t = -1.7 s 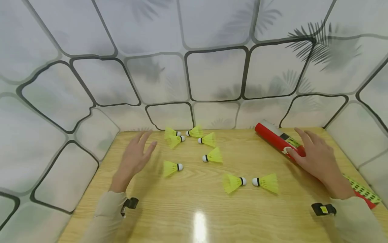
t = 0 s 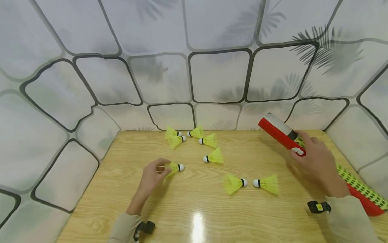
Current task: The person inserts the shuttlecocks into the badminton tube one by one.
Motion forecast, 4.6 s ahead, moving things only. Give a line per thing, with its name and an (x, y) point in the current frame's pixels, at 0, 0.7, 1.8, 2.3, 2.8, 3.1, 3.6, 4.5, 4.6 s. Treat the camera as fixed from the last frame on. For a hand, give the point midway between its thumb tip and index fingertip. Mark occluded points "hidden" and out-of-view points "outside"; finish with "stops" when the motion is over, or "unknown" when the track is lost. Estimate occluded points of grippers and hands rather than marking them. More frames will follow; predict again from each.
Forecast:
red badminton tube: (312, 159) (316, 145) (291, 139) (289, 139) (286, 139) stops
yellow shuttlecock: (174, 169) (172, 157) (185, 129) (199, 116) (215, 109) (223, 107) (238, 111) (246, 110) (246, 110)
left hand: (171, 166) (167, 154) (178, 128) (193, 115) (208, 107) (217, 105) (233, 109) (245, 115) (246, 115)
right hand: (292, 142) (305, 133) (288, 138) (284, 139) (283, 140) (281, 142) (278, 143) stops

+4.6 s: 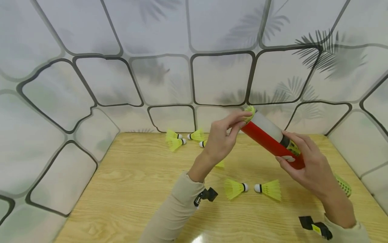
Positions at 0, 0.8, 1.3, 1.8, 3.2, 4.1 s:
red badminton tube: (289, 146) (290, 146) (299, 143) (300, 143) (304, 143) (303, 143)
yellow shuttlecock: (236, 189) (236, 189) (236, 189) (236, 189) (237, 187) (227, 166)
left hand: (249, 119) (252, 121) (243, 136) (234, 166) (235, 183) (223, 162)
right hand: (281, 148) (283, 148) (295, 144) (298, 144) stops

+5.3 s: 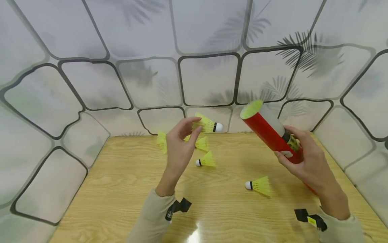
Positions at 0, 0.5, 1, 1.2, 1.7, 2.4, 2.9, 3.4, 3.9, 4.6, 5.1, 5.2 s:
red badminton tube: (284, 141) (284, 141) (283, 142) (281, 143) (280, 144) (279, 144) (280, 144) (280, 145) (286, 142) (297, 139) stops
yellow shuttlecock: (209, 125) (219, 111) (227, 106) (233, 108) (240, 113) (244, 111) (244, 111) (244, 115) hidden hidden hidden hidden
left hand: (201, 124) (212, 109) (221, 106) (227, 107) (236, 112) (245, 117) (245, 117) (246, 117) (244, 120) (250, 155) (260, 178) (259, 180)
right hand: (281, 142) (280, 142) (279, 143) (278, 143) (275, 145) (275, 145) (275, 145) (276, 146) (283, 144) (295, 141) stops

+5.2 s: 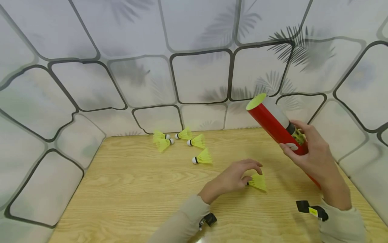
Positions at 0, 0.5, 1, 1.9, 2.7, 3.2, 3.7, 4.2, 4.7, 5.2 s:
red badminton tube: (289, 134) (291, 133) (289, 134) (283, 136) (264, 141) (257, 144) stops
yellow shuttlecock: (257, 182) (255, 183) (239, 185) (214, 150) (186, 128) (187, 125) (202, 119) (212, 118) (216, 117) (217, 116)
left hand: (255, 176) (251, 180) (242, 181) (210, 148) (177, 130) (179, 127) (192, 121) (208, 122) (215, 125) (216, 125)
right hand: (286, 135) (289, 135) (286, 135) (281, 136) (261, 143) (253, 146) stops

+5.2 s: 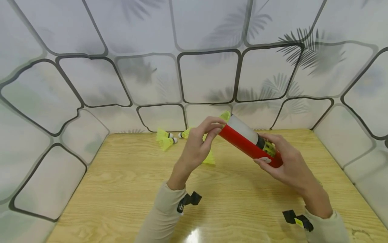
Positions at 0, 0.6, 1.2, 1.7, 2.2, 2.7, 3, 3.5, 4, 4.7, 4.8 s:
red badminton tube: (262, 146) (263, 145) (274, 141) (281, 140) (284, 140) (284, 140) (284, 141) (281, 140) (279, 141) (271, 142) (269, 143)
yellow shuttlecock: (209, 159) (209, 159) (209, 159) (209, 159) (206, 158) (198, 161) (196, 158) (198, 143) (190, 132) (187, 122) (188, 122)
left hand: (223, 126) (224, 127) (215, 135) (211, 148) (205, 157) (200, 158) (198, 153) (194, 140) (186, 131) (179, 124) (180, 124)
right hand: (259, 149) (260, 147) (272, 144) (279, 142) (282, 141) (283, 141) (283, 142) (280, 143) (277, 143) (269, 146) (267, 146)

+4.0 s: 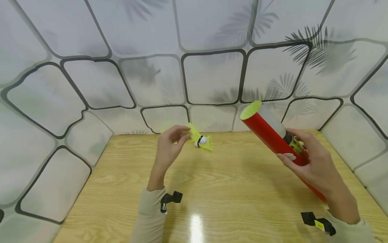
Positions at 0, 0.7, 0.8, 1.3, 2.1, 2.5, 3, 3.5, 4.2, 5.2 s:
red badminton tube: (286, 143) (278, 144) (276, 145) (272, 146) (268, 148) (267, 147) (267, 148) (267, 148) (268, 148) (278, 145)
yellow shuttlecock: (195, 135) (192, 125) (193, 124) (193, 123) (211, 117) (221, 118) (227, 117) (227, 117) (230, 118) hidden
left hand: (191, 133) (183, 126) (184, 126) (184, 124) (203, 116) (217, 118) (226, 123) (227, 127) (227, 128) (209, 137)
right hand: (285, 146) (276, 148) (274, 149) (269, 149) (266, 150) (264, 150) (265, 151) (264, 152) (266, 151) (276, 149)

